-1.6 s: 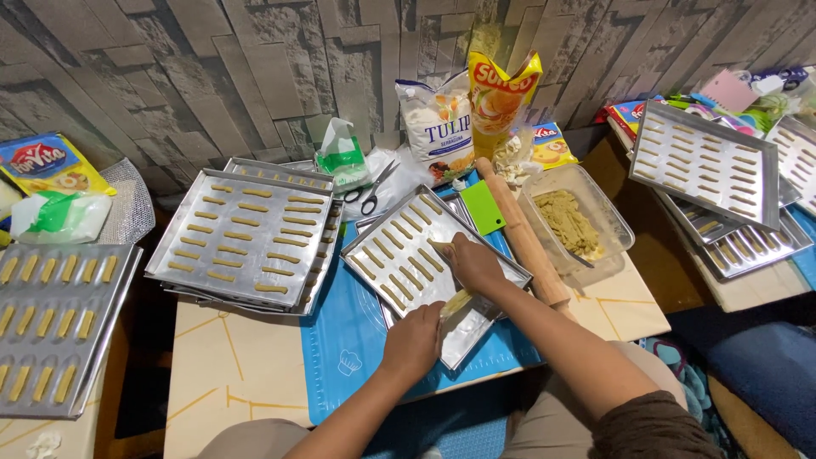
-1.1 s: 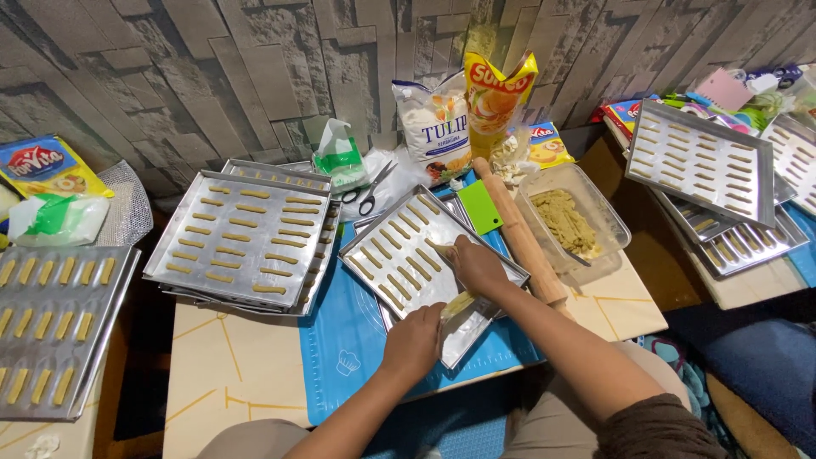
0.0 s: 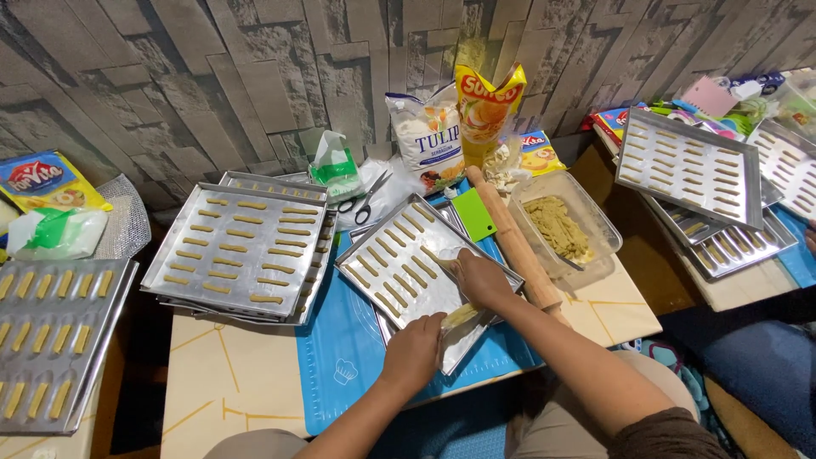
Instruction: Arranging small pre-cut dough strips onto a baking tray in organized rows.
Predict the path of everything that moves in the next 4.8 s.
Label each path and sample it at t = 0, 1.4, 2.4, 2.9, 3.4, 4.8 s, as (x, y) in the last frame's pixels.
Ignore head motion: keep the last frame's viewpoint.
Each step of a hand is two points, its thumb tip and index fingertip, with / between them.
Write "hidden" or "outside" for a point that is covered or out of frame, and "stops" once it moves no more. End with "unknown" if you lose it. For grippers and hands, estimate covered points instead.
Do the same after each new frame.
plastic piping bag of dough: (467, 309) (474, 311) (436, 273) (429, 270) (420, 269) (412, 301)
left hand: (443, 344)/(445, 316) (447, 348)/(449, 320) (438, 316)/(449, 312) (427, 309)/(439, 317) (403, 296)/(400, 301) (382, 277)/(384, 290)
right hand: (450, 265)/(457, 267) (459, 268)/(466, 272) (444, 258)/(430, 243) (430, 298)/(418, 266) (433, 279)/(422, 255) (431, 298)/(428, 318)

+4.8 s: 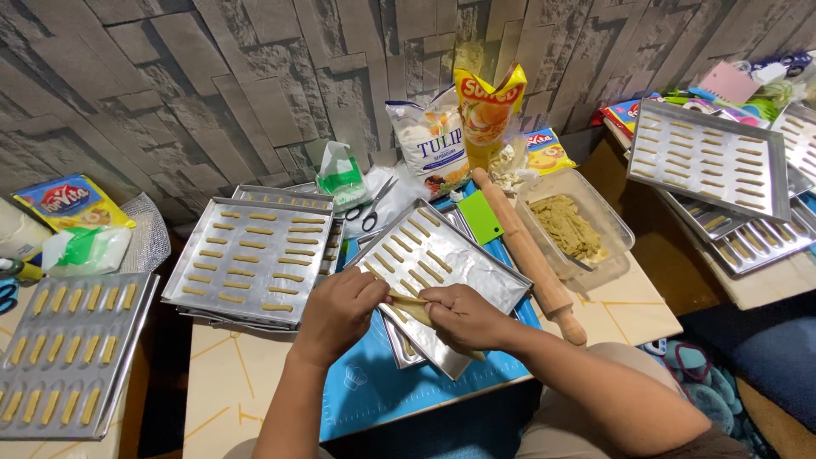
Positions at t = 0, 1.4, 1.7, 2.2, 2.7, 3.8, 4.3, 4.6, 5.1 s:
plastic piping bag of dough: (411, 306) (408, 300) (410, 298) (420, 297) (432, 302) (418, 305) (427, 305) (430, 303) (431, 295)
left hand: (380, 283)/(382, 296) (381, 283)/(384, 295) (377, 285)/(379, 293) (385, 287)/(382, 293) (412, 295)/(410, 299) (401, 304)/(395, 315) (399, 304)/(394, 312) (393, 302)/(391, 307) (387, 292)/(382, 296)
right hand: (430, 303)/(428, 322) (427, 309)/(426, 319) (440, 308)/(440, 318) (455, 299)/(454, 312) (437, 311)/(425, 301) (433, 306)/(432, 312) (455, 305)/(448, 309) (462, 305)/(453, 304) (469, 297)/(451, 297)

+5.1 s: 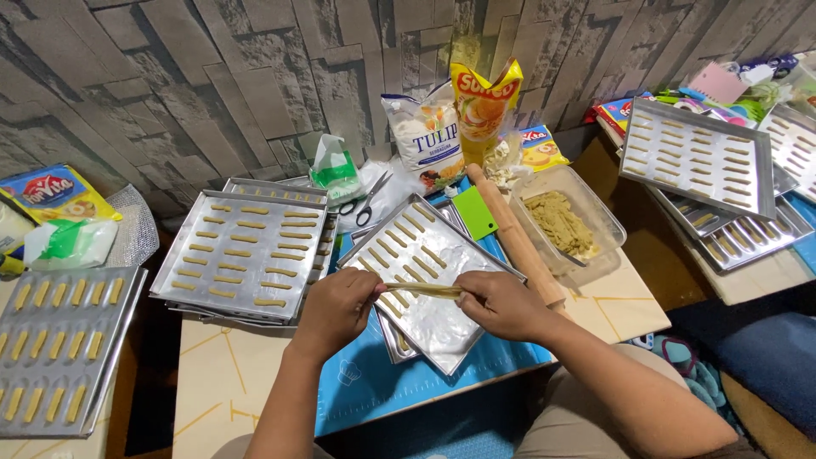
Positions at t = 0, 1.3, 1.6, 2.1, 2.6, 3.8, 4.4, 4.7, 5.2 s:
plastic piping bag of dough: (427, 289) (415, 295) (416, 294) (421, 298) (406, 292) (409, 294) (421, 288) (421, 284) (445, 267)
left hand: (383, 286)/(379, 291) (371, 284)/(366, 290) (364, 282)/(360, 287) (373, 283)/(371, 283) (355, 277)/(352, 282) (347, 275)/(346, 275) (344, 269)/(342, 269) (345, 269)/(345, 270) (382, 295)/(386, 305)
right hand: (465, 292)/(447, 292) (450, 293)/(427, 295) (456, 298)/(435, 300) (428, 317)/(420, 308) (434, 299)/(438, 313) (443, 305)/(447, 315) (444, 302)/(439, 305) (443, 303)/(441, 292) (461, 266)/(459, 243)

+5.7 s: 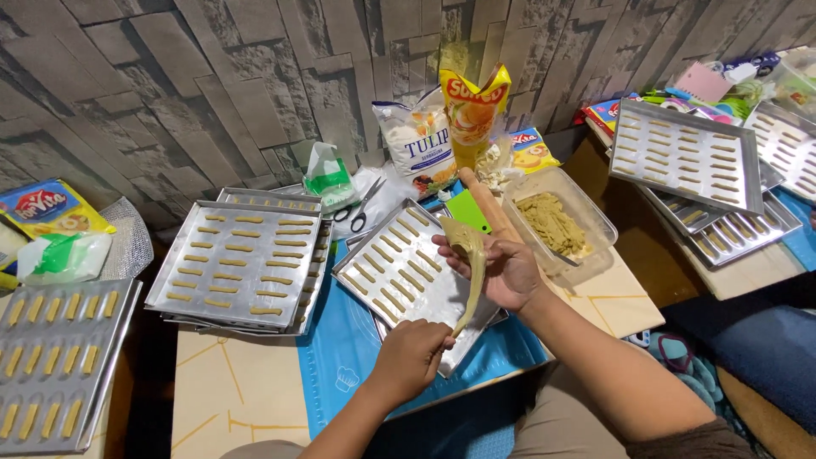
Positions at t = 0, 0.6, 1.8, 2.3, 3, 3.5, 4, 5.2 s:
plastic piping bag of dough: (474, 261) (491, 280) (467, 298) (467, 300) (470, 302) (473, 304) (476, 306) (482, 311)
left hand: (451, 338)/(440, 352) (469, 357)/(464, 362) (445, 337)/(447, 333) (443, 338)/(447, 325) (446, 340)/(449, 326) (448, 340)/(450, 327) (450, 339)/(451, 327) (454, 344)/(456, 332)
right hand: (486, 254)/(450, 227) (465, 252)/(460, 237) (433, 253)/(450, 255) (432, 255)/(450, 254) (437, 259)/(454, 258) (441, 261)/(457, 261) (445, 263)/(462, 264) (453, 269)/(471, 271)

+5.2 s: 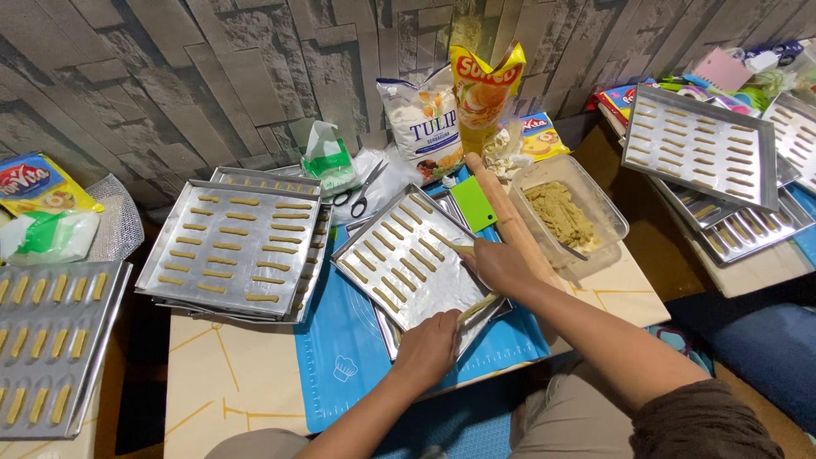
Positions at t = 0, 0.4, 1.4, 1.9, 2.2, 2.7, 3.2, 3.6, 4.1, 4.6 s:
plastic piping bag of dough: (486, 301) (486, 301) (472, 278) (472, 278) (473, 279) (478, 282) (481, 284) (485, 286) (488, 289) (491, 289)
left hand: (457, 335)/(459, 322) (457, 335)/(460, 321) (448, 314)/(451, 293) (447, 315)/(450, 293) (449, 315)/(452, 294) (452, 318)/(455, 297) (453, 322)/(457, 298) (457, 324)/(460, 299) stops
right hand: (457, 257)/(475, 260) (459, 257)/(479, 261) (443, 230)/(461, 218) (443, 230)/(460, 219) (444, 230)/(460, 218) (449, 233)/(466, 222) (452, 235)/(470, 226) (455, 238)/(472, 228) (460, 241)/(476, 232) (465, 244)/(478, 233)

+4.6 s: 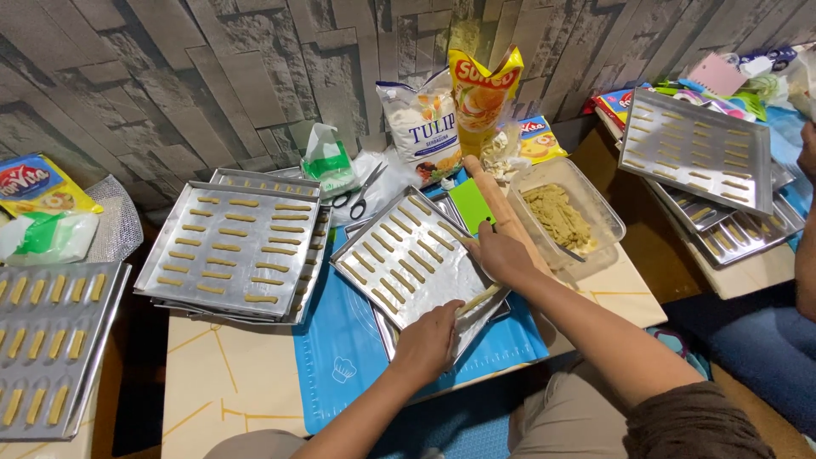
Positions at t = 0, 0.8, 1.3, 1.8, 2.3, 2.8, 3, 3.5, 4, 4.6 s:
plastic piping bag of dough: (490, 291) (497, 286) (513, 297) (494, 288) (515, 262) (539, 260) (544, 260) (539, 262) (533, 264) (536, 269)
left hand: (458, 329)/(461, 303) (462, 327)/(466, 303) (473, 350)/(468, 343) (471, 399)/(466, 384) (465, 372)/(463, 337) (426, 373)/(447, 341) (407, 357)/(431, 327) (414, 351)/(423, 342) (408, 342)/(416, 340) (415, 333)/(417, 332)
right hand: (463, 246)/(477, 235) (467, 234)/(484, 227) (474, 244)/(494, 238) (460, 281)/(477, 281) (500, 234)/(493, 240) (530, 228)/(530, 242) (531, 227)/(533, 242) (527, 230)/(524, 243) (518, 233)/(505, 235) (518, 234)/(524, 249)

